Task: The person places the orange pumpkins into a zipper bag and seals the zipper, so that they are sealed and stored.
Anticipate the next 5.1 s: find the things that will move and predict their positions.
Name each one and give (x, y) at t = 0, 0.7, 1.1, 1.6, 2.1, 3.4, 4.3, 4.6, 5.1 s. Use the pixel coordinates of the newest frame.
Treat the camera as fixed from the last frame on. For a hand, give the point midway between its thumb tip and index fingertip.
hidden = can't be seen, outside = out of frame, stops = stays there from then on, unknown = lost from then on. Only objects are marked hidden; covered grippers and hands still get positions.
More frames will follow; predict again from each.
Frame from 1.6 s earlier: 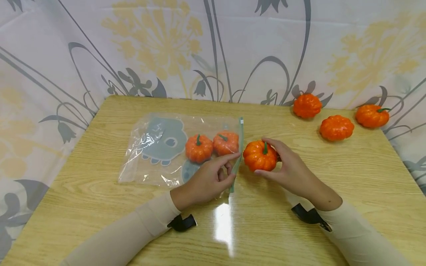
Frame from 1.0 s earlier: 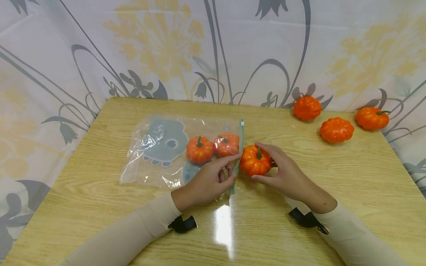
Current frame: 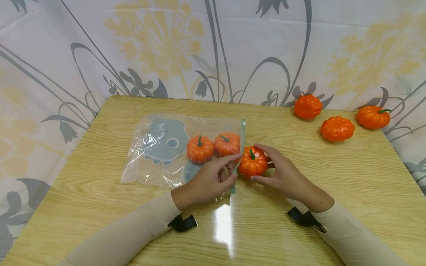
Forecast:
small orange pumpkin: (252, 162) (249, 164) (248, 163) (245, 159) (240, 155) (228, 152) stops
right hand: (254, 162) (252, 165) (251, 163) (249, 158) (245, 155) (238, 152) stops

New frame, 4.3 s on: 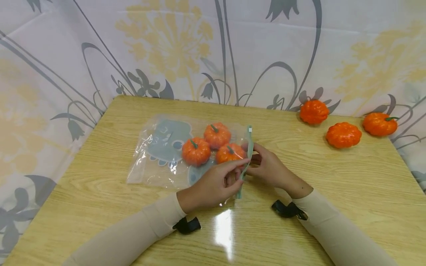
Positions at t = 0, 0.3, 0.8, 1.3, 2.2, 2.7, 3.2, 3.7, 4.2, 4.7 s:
right hand: (243, 158) (243, 158) (244, 157) (248, 156) (262, 145) (277, 136) (289, 128) (303, 124) (319, 122) (332, 122)

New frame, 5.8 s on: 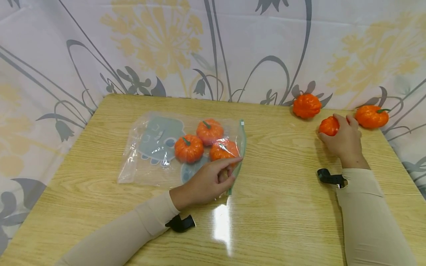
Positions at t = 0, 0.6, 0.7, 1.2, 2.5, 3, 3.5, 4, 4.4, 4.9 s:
small orange pumpkin: (334, 127) (333, 124) (330, 122) (311, 119) (272, 129) (262, 135) (258, 141) (253, 146) (247, 148) (244, 149)
right hand: (328, 123) (330, 119) (328, 118) (310, 114) (270, 128) (262, 132) (258, 139) (253, 144) (249, 147) (246, 148)

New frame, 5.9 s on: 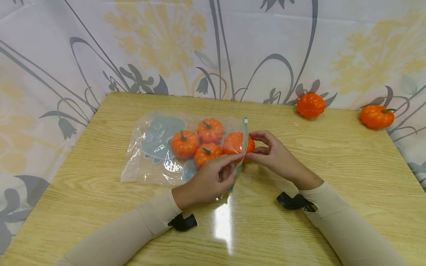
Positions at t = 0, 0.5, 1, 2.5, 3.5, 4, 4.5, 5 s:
small orange pumpkin: (239, 146) (236, 145) (234, 146) (229, 146) stops
right hand: (249, 144) (247, 144) (247, 145) (247, 144) (259, 136) (268, 131) (283, 122) (297, 114)

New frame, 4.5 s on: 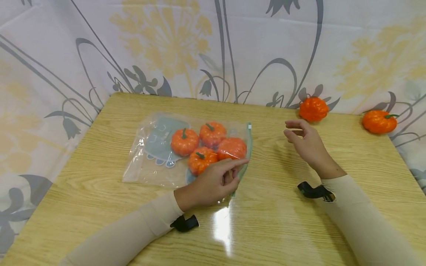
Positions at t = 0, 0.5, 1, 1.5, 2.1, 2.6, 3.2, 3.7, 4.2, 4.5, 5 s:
small orange pumpkin: (313, 109) (313, 109) (313, 109) (313, 110) (313, 110) (313, 110) (312, 110) (309, 112) (305, 113) (298, 117) (286, 123)
right hand: (286, 126) (300, 118) (310, 109) (316, 104) (319, 104) (321, 105) (318, 107) (316, 110) (311, 112) (304, 115) (292, 123)

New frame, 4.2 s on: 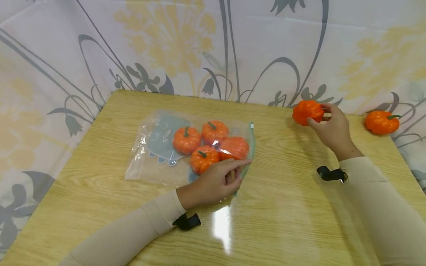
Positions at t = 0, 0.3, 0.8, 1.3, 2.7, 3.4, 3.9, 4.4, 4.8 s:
small orange pumpkin: (308, 113) (300, 116) (288, 122) (277, 132) (266, 143) (263, 147) (261, 148) (258, 150) (256, 151)
left hand: (248, 171) (248, 170) (248, 169) (247, 168) (246, 163) stops
right hand: (314, 111) (307, 115) (294, 123) (284, 133) (273, 146) (269, 150) (267, 151) (263, 152) (263, 151)

